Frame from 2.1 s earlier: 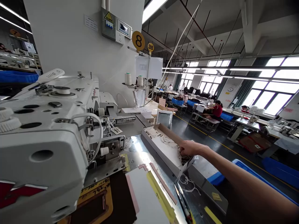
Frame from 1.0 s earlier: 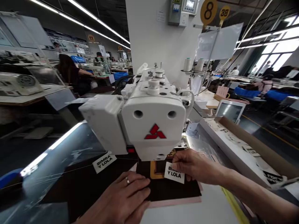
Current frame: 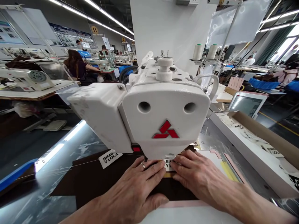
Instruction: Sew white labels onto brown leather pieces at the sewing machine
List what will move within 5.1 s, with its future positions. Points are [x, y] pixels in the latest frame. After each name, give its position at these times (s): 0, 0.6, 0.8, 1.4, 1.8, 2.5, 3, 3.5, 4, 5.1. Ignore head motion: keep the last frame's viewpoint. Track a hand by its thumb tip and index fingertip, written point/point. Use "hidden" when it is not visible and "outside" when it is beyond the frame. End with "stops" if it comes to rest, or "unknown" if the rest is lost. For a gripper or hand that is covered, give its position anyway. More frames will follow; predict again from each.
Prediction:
brown leather piece: [174, 187] [175, 187] [175, 188] [170, 187] [168, 189] [166, 189] [166, 188] [166, 188] [164, 181] [165, 174]
left hand: [162, 197]/[167, 170] [163, 194]/[167, 171] [163, 192]/[168, 171] [157, 188]/[168, 170] [152, 183]/[163, 171] [146, 188]/[157, 174] [147, 188]/[158, 174] [148, 185]/[156, 169] [148, 179]/[156, 166] [146, 176]/[153, 161]
right hand: [175, 174]/[172, 174] [183, 179]/[179, 174] [184, 182]/[179, 173] [173, 185]/[168, 173] [173, 190]/[167, 174] [172, 191]/[171, 177] [171, 188]/[168, 176] [170, 188]/[167, 176] [171, 180]/[167, 170] [172, 175]/[164, 165]

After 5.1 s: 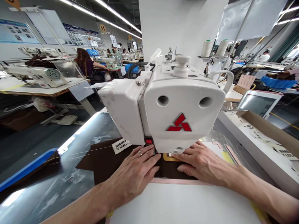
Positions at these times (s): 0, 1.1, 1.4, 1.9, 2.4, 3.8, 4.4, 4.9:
white BIMBA Y LOLA label: [174, 154] [169, 158] [167, 158] [165, 158] [164, 159] [164, 158] hidden hidden
brown leather piece: [170, 169] [167, 180] [167, 180] [167, 180] [172, 179] [173, 178] [172, 165] [172, 168]
left hand: [154, 168]/[160, 155] [160, 171]/[171, 160] [160, 174]/[171, 159] [160, 175]/[172, 162] [161, 176]/[171, 163] [161, 176]/[172, 163] [160, 166]/[167, 153] [159, 168]/[168, 153]
right hand: [179, 168]/[171, 159] [176, 185]/[169, 173] [175, 184]/[170, 173] [179, 182]/[172, 173] [190, 179]/[183, 170] [188, 177]/[182, 170] [189, 172]/[182, 161] [190, 173]/[183, 163]

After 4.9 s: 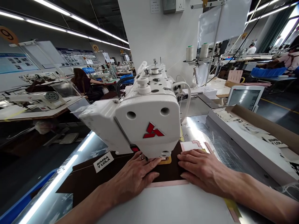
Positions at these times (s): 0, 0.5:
brown leather piece: [167, 172] [168, 180]
left hand: [155, 174]/[163, 158] [140, 188]/[147, 169]
right hand: [183, 174]/[177, 165] [195, 182]/[191, 178]

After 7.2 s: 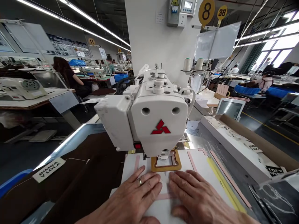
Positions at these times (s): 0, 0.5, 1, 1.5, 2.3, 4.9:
left hand: outside/[164, 188] outside/[164, 181] [159, 217]/[159, 178] [157, 208]/[161, 174] [161, 207]/[163, 170] outside
right hand: [172, 214]/[169, 184] outside/[167, 182] [181, 221]/[168, 177] outside/[170, 176] outside/[164, 177] outside

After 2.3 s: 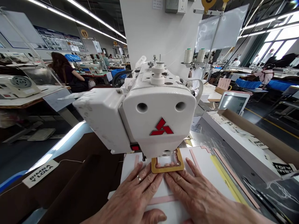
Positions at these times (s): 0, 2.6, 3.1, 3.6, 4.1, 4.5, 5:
brown leather piece: hidden outside outside [172, 200] [172, 189] [172, 190] [174, 190]
right hand: outside/[165, 178] outside [192, 186]/[205, 199] [189, 162]/[197, 169] [186, 147]/[189, 155] [187, 150]/[190, 156] [187, 147]/[191, 155]

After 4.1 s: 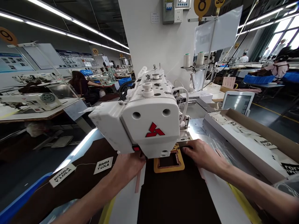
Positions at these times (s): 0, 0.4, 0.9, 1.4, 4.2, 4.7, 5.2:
brown leather piece: [174, 188] [174, 189] [175, 189] [171, 188] [168, 179] [170, 177] [169, 177]
right hand: [187, 148]/[190, 156] [188, 151]/[191, 157] [189, 148]/[193, 156] [192, 198]/[184, 181] unknown

